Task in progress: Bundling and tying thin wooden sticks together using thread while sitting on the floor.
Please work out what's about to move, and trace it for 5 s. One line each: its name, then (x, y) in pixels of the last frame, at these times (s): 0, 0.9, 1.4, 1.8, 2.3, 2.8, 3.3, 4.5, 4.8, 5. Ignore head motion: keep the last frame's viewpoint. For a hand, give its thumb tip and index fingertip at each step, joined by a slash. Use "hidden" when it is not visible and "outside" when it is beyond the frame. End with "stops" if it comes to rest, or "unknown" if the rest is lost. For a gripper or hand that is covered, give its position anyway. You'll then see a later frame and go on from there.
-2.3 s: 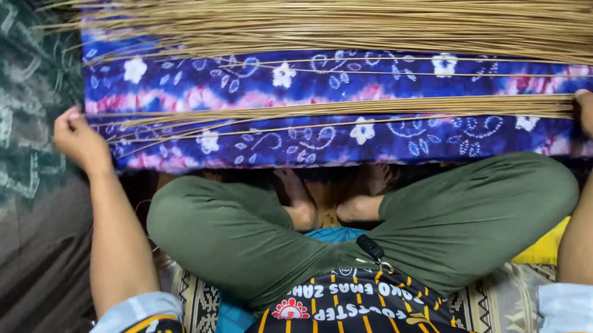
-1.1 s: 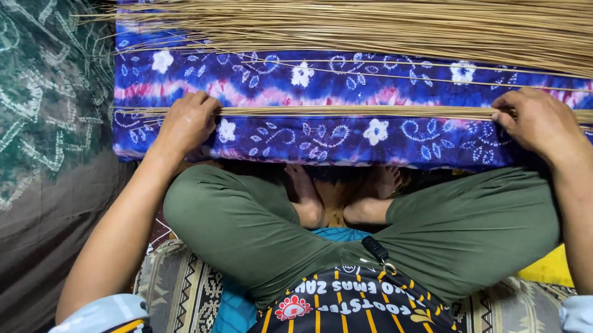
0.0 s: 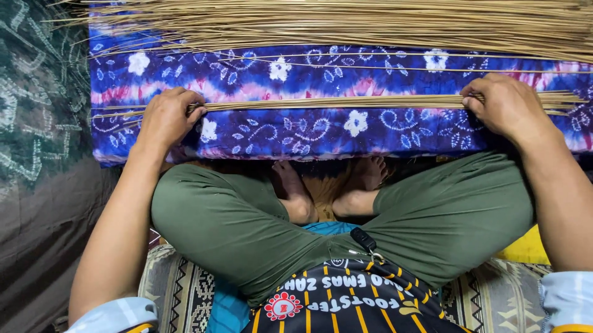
small bundle of thin wooden sticks: (338, 102) (336, 102) (351, 96) stops
single thin wooden stick: hidden hidden hidden hidden hidden outside outside (329, 18) (336, 27) (336, 34)
left hand: (201, 110)/(199, 100) (196, 109)/(197, 102) (225, 79)/(214, 67) (253, 53)/(246, 40) (242, 43)/(239, 34) (198, 21)/outside (150, 20)/outside (173, 42)/(183, 20) (201, 53)/(216, 31) (214, 49)/(226, 33)
right hand: (468, 101)/(468, 94) (459, 106)/(461, 90) (488, 40)/(493, 24) outside outside outside (581, 18)/(578, 13) (570, 21)/(570, 19) (516, 12)/(509, 10) (433, 33)/(430, 22)

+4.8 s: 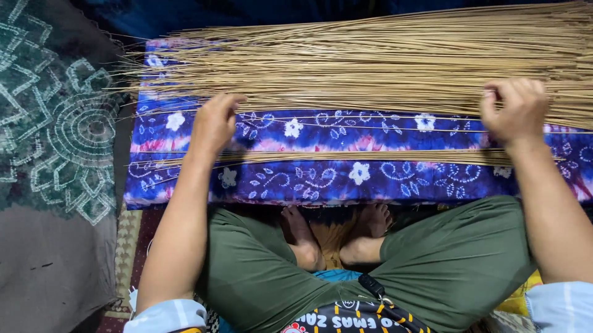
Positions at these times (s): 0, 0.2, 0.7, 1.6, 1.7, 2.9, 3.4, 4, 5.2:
single thin wooden stick: (343, 95) (343, 101) (344, 114) (343, 120) (348, 117) (344, 125) (349, 126) (345, 131) (312, 132)
left hand: (229, 113)/(244, 97) (240, 110)/(252, 99) (255, 130)/(265, 120) (256, 127)/(263, 119) (242, 125)/(247, 116) (264, 127)/(265, 125) (266, 130)/(264, 131) (280, 134)/(279, 131) (296, 136)/(294, 132)
right hand: (494, 87)/(488, 86) (424, 102)/(421, 94) (272, 120)/(270, 119) (283, 121)/(279, 120) (290, 115)/(286, 113) (285, 123)/(281, 123) (295, 124)/(293, 123) (292, 131)/(289, 131) (321, 133)/(320, 132)

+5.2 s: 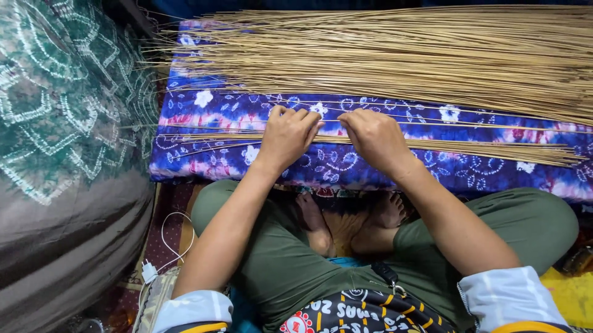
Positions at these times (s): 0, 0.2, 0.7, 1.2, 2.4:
single thin wooden stick: (335, 120) (344, 112) (347, 113) (348, 115) (339, 111)
left hand: (319, 123)/(317, 119) (301, 117)/(297, 117) (305, 120)/(297, 117) (315, 120)/(306, 120) (296, 114)/(299, 110)
right hand: (345, 121)/(343, 121) (359, 114)/(357, 112) (371, 113)/(370, 111) (372, 116)/(372, 115) (440, 114)/(438, 112)

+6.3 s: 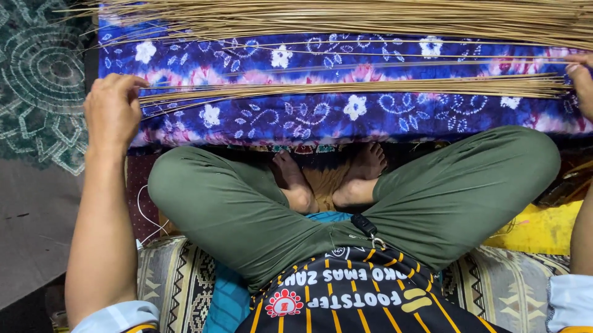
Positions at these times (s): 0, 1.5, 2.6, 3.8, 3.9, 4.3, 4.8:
left hand: (129, 98)/(144, 84) (273, 84)/(279, 77) (265, 92)/(266, 80) (258, 88)/(260, 78) (258, 90)/(260, 77) (254, 86)/(258, 80) (265, 62)/(262, 46)
right hand: (575, 64)/(567, 57) (401, 81)/(401, 70) (407, 82)/(411, 79) (420, 86)/(422, 77) (419, 89)/(423, 78) (420, 85)/(423, 77) (434, 52)/(436, 38)

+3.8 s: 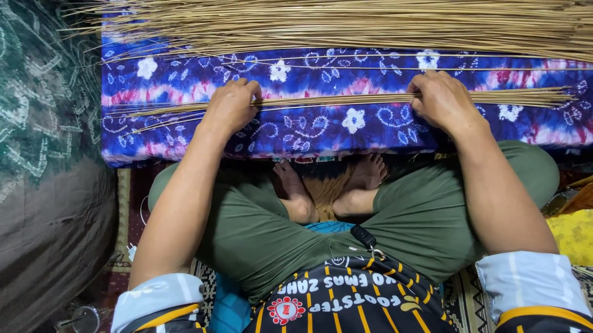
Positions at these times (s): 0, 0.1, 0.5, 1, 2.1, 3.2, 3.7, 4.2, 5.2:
single thin wooden stick: hidden hidden hidden hidden hidden hidden hidden outside (334, 15)
left hand: (253, 109)/(255, 99) (253, 111)/(255, 98) (249, 106)/(253, 101) (259, 85)/(256, 70) (259, 1)/outside (256, 4)/(255, 2) (258, 4)/outside outside (170, 37)/(174, 20)
right hand: (414, 104)/(416, 94) (414, 106)/(418, 95) (415, 102)/(417, 94) (427, 72)/(429, 58) outside outside outside outside (561, 4)/(561, 6)

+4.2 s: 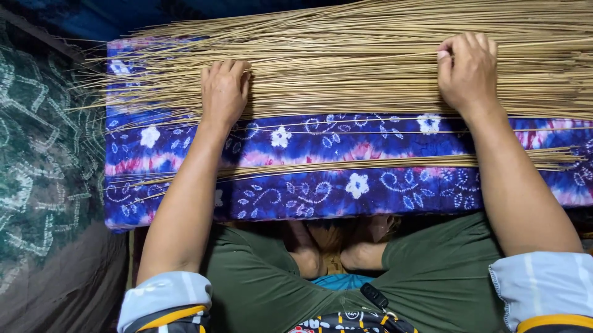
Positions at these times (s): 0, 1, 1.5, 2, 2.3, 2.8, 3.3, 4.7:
single thin wooden stick: (315, 59) (330, 96) (334, 122) (353, 144) (339, 147) (351, 152) (357, 157) (363, 154)
left hand: (246, 75)/(245, 67) (169, 127)/(173, 112) (233, 140)/(244, 131) (198, 166)/(209, 152) (215, 169)/(228, 158) (216, 167)/(222, 159) (207, 169)/(209, 162) (207, 169)/(208, 161)
right hand: (447, 50)/(445, 53) (554, 76)/(554, 77) (411, 122)/(406, 110) (279, 142)/(271, 139) (256, 160)/(245, 154) (241, 160)/(234, 158) (228, 160)/(222, 157) (229, 168)/(226, 166)

